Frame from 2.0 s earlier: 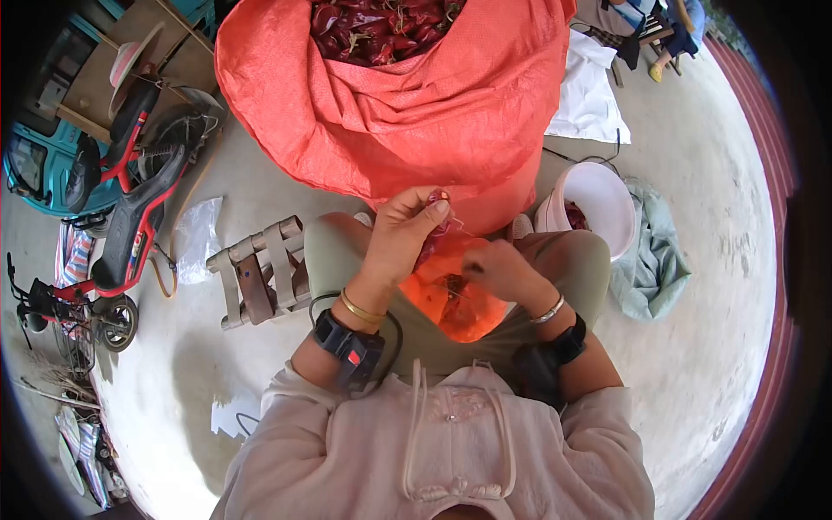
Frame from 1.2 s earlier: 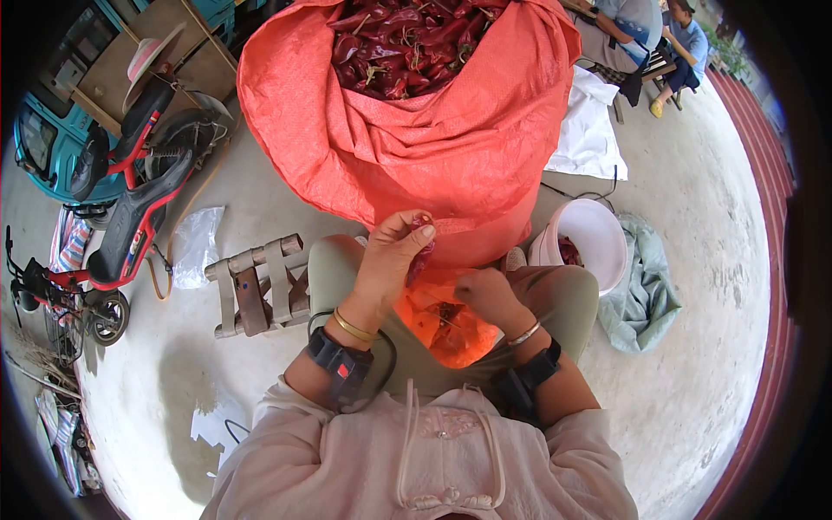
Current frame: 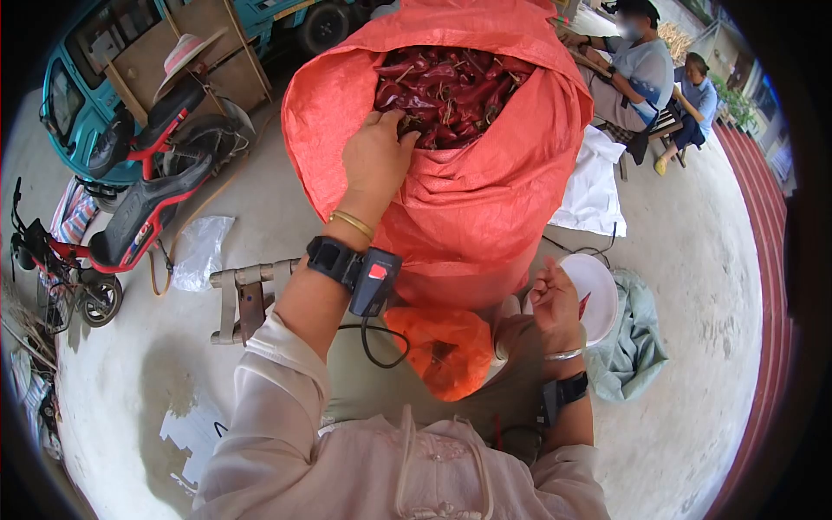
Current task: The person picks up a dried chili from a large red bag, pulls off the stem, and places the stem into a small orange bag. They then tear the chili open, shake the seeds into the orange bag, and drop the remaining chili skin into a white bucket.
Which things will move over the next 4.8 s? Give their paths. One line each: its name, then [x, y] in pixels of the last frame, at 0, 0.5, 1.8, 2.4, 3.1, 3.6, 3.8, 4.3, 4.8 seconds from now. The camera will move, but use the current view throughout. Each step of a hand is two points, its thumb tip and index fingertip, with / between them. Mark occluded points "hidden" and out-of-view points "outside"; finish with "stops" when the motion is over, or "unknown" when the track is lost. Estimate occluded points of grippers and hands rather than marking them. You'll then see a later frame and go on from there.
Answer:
bunch of dried red chilies: hidden hidden [468, 227] [475, 273] [474, 283] [474, 305] [473, 303] [477, 285] [470, 289]
bunch of chili stems: hidden hidden [503, 219] [511, 248] [487, 270] [491, 273] [492, 271] [516, 255] [505, 276]
left hand: [408, 129]/[400, 122] [405, 173]/[400, 169] [479, 245]/[467, 209] [483, 288]/[473, 277] [472, 284]/[472, 271] [475, 287]/[480, 276] [474, 287]/[477, 277] [478, 298]/[473, 278] [470, 280]/[470, 275]
right hand: [558, 263]/[548, 260] [496, 258]/[489, 249] [511, 217]/[502, 211] [494, 258]/[497, 256] [488, 273]/[495, 273] [491, 274]/[488, 289] [489, 274]/[484, 285] [508, 259]/[505, 267] [493, 277]/[490, 276]

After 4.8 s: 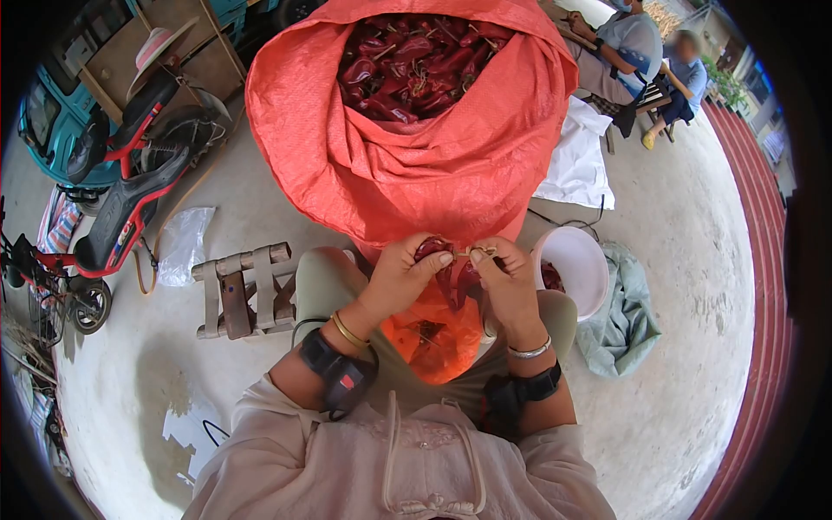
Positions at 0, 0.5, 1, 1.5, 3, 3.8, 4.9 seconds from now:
bunch of dried red chilies: [450, 268] [441, 260] [441, 281] [431, 273] [426, 286] [425, 282] [419, 285]
bunch of chili stems: [486, 252] [490, 265] [479, 254] [477, 273] [471, 285] [467, 295] [507, 271]
left hand: [449, 258]/[448, 252] [455, 263]/[457, 257] [448, 276]/[455, 267] [450, 269]/[456, 263] [448, 276]/[452, 277] [446, 279]/[449, 277] [432, 273]/[439, 267]
right hand: [473, 254]/[470, 253] [463, 264]/[467, 258] [468, 254]/[463, 272] [461, 274]/[463, 263] [461, 277]/[461, 270] [458, 283]/[460, 279] [486, 269]/[481, 267]

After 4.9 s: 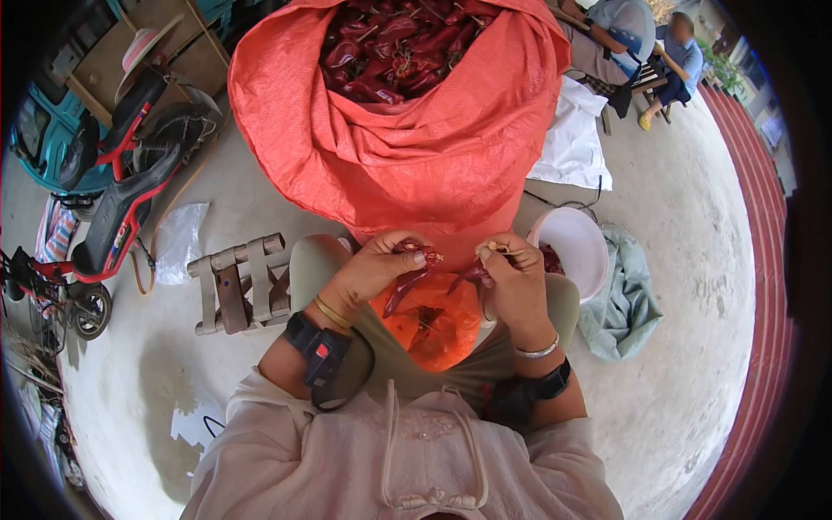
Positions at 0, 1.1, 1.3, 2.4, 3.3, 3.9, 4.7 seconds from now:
bunch of dried red chilies: [411, 270] [436, 274] [436, 276] [484, 270] [427, 282] [427, 280] [422, 271]
bunch of chili stems: [502, 252] [490, 269] [488, 272] [507, 259] [455, 286] [478, 267] [457, 284]
left hand: [424, 257]/[432, 251] [454, 270]/[460, 265] [452, 267]/[456, 264] [503, 248]/[508, 237] [434, 291]/[434, 283] [435, 285]/[435, 282] [425, 275]/[429, 271]
right hand: [481, 252]/[475, 249] [478, 259]/[478, 256] [476, 268]/[476, 263] [492, 254]/[487, 255] [444, 277]/[446, 272] [465, 263]/[460, 270] [441, 285]/[444, 281]

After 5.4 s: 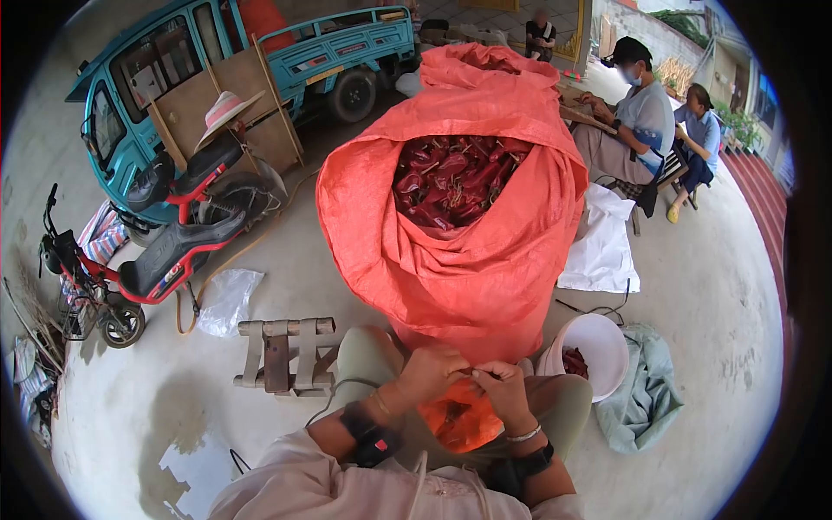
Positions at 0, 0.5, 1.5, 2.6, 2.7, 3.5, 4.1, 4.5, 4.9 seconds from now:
bunch of dried red chilies: [464, 374] [468, 373] [458, 355] [457, 361] [458, 360] [454, 366] [455, 374] [456, 367] [458, 367]
left hand: [465, 375]/[462, 368] [457, 368]/[459, 364] [459, 355]/[463, 349] [460, 363]/[463, 357] [458, 359]/[463, 355] [456, 368]/[456, 364] [454, 373]/[457, 370] [460, 371]/[462, 360] [460, 369]/[463, 363]

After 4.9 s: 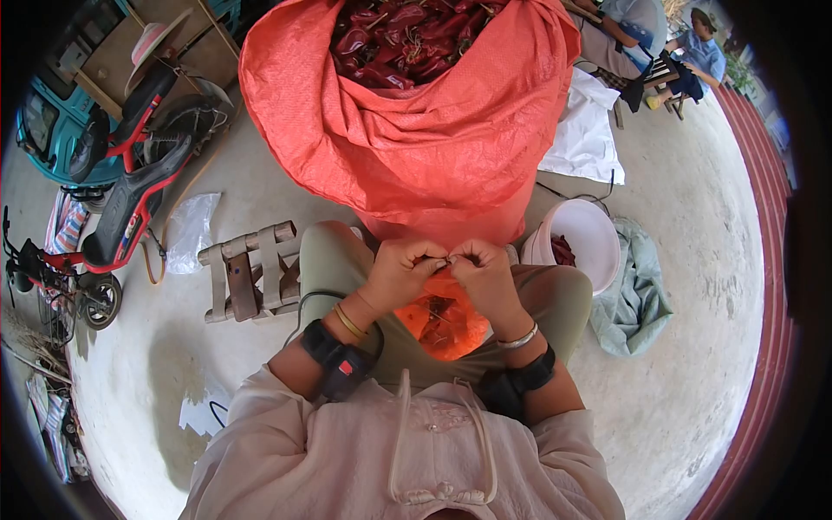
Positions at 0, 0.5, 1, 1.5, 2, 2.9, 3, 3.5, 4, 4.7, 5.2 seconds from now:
bunch of dried red chilies: [437, 261] [424, 254] [434, 263] [439, 261] [435, 258] [437, 258] [435, 259] [436, 260] [435, 253] [425, 243] [447, 261]
left hand: [440, 264]/[443, 256] [425, 248]/[431, 240] [433, 259]/[434, 250] [444, 266]/[450, 256] [436, 258]/[442, 253] [438, 260]/[444, 257] [439, 261]/[445, 257] [434, 256]/[435, 253] [431, 254]/[433, 249] [421, 241]/[421, 237] [441, 243]/[450, 240]
right hand: [454, 258]/[453, 260] [442, 299]/[441, 295] [452, 263]/[450, 257] [461, 261]/[458, 259] [454, 262]/[454, 253] [456, 259]/[452, 259] [456, 259]/[452, 258] [451, 257]/[446, 256] [451, 251]/[445, 253] [448, 292]/[448, 291] [453, 280]/[453, 274]

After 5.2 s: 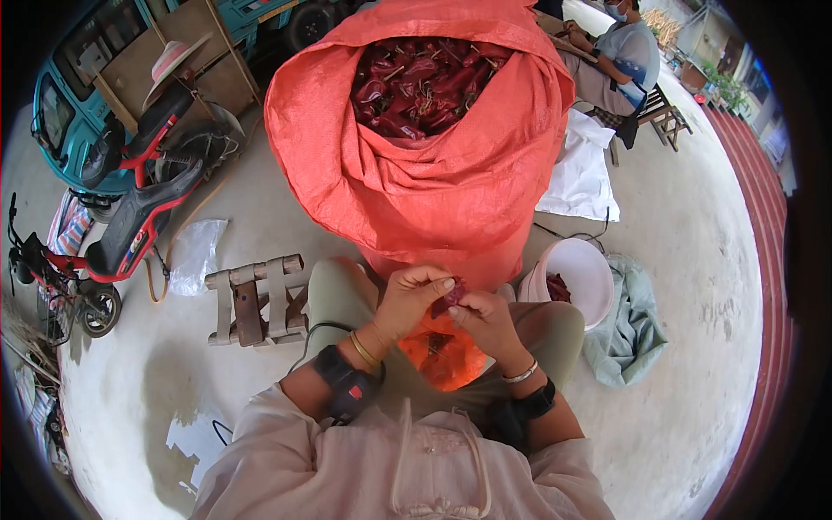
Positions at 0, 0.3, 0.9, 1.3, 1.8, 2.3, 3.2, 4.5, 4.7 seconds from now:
bunch of dried red chilies: [450, 296] [561, 263] hidden hidden hidden hidden hidden hidden hidden
dried red chili: hidden hidden [405, 130] [376, 124] [450, 247] [456, 272] [439, 265] hidden hidden
left hand: [444, 280]/[452, 277] [442, 231]/[444, 223] [400, 139]/[408, 116] [362, 126]/[370, 127] [432, 243]/[437, 241] [458, 280]/[459, 265] [445, 273]/[449, 268] [404, 157]/[402, 142] [397, 99]/[394, 75]
right hand: [455, 314]/[454, 309] [565, 268]/[558, 279] [558, 243]/[552, 243] [494, 241]/[491, 233] [471, 259]/[474, 252] [472, 270]/[475, 271] [484, 284]/[483, 282] [544, 260]/[538, 256] [532, 262]/[525, 259]

